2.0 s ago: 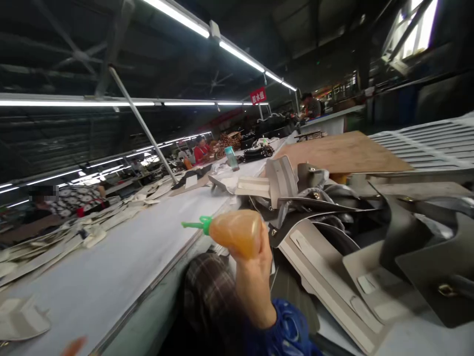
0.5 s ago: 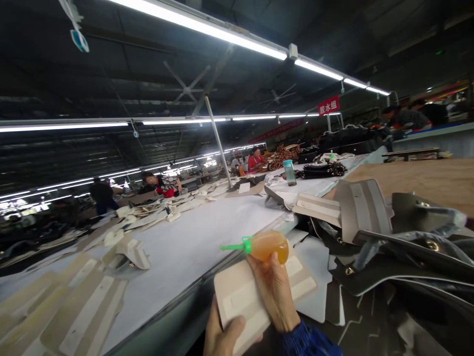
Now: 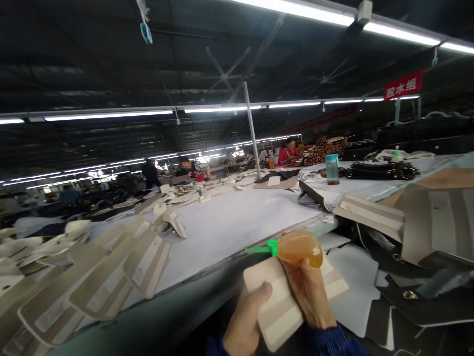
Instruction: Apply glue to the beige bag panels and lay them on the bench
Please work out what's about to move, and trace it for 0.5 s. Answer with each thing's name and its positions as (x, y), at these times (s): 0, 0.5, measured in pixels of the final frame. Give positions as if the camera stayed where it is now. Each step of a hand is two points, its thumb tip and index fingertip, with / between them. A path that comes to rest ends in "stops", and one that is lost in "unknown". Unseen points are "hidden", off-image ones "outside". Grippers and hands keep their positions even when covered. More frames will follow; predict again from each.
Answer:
amber glue bottle with green nozzle: (298, 248) (302, 297)
beige bag panel: (291, 292) (296, 283)
left hand: (270, 281)/(273, 276) (269, 284)/(267, 265)
right hand: (304, 254)/(300, 233) (304, 303)/(305, 268)

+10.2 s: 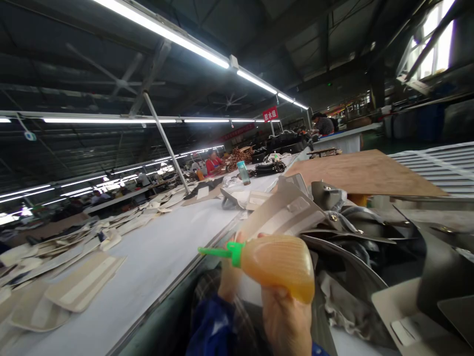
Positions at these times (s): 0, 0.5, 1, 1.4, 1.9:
amber glue bottle with green nozzle: (276, 264) (206, 258) (208, 258) (211, 279) hidden
beige bag panel: hidden (194, 302) (193, 299) (190, 312) (183, 319)
right hand: (271, 284)/(276, 239) (208, 261)/(212, 241) (211, 259)/(209, 247) (200, 296)/(211, 255) unknown

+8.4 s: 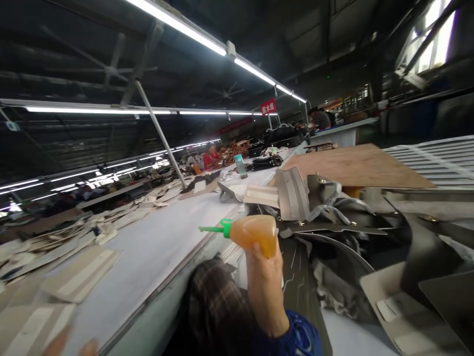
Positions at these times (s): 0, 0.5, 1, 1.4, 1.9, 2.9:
amber glue bottle with green nozzle: (253, 233) (300, 238) (291, 233) (295, 225) (279, 227) (214, 242)
beige bag panel: hidden hidden hidden (241, 260) (205, 251) (169, 283)
right hand: (252, 241)/(259, 220) (297, 246)/(303, 223) (290, 240)/(295, 218) (296, 225)/(296, 212) (279, 227)/(279, 214) (217, 240)/(213, 236)

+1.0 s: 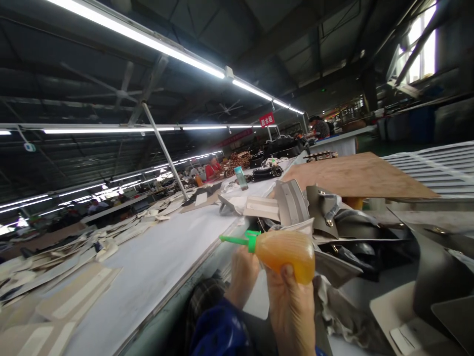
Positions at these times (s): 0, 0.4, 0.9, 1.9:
amber glue bottle with green nozzle: (285, 253) (290, 244) (274, 245) (211, 261)
beige bag panel: hidden (239, 280) (201, 271) (163, 307)
left hand: (253, 254)/(254, 259) (218, 268)/(214, 255) (181, 299)/(184, 300) (130, 288)/(129, 283)
right hand: (282, 261)/(290, 236) (289, 244)/(291, 229) (272, 246)/(274, 231) (213, 259)/(209, 254)

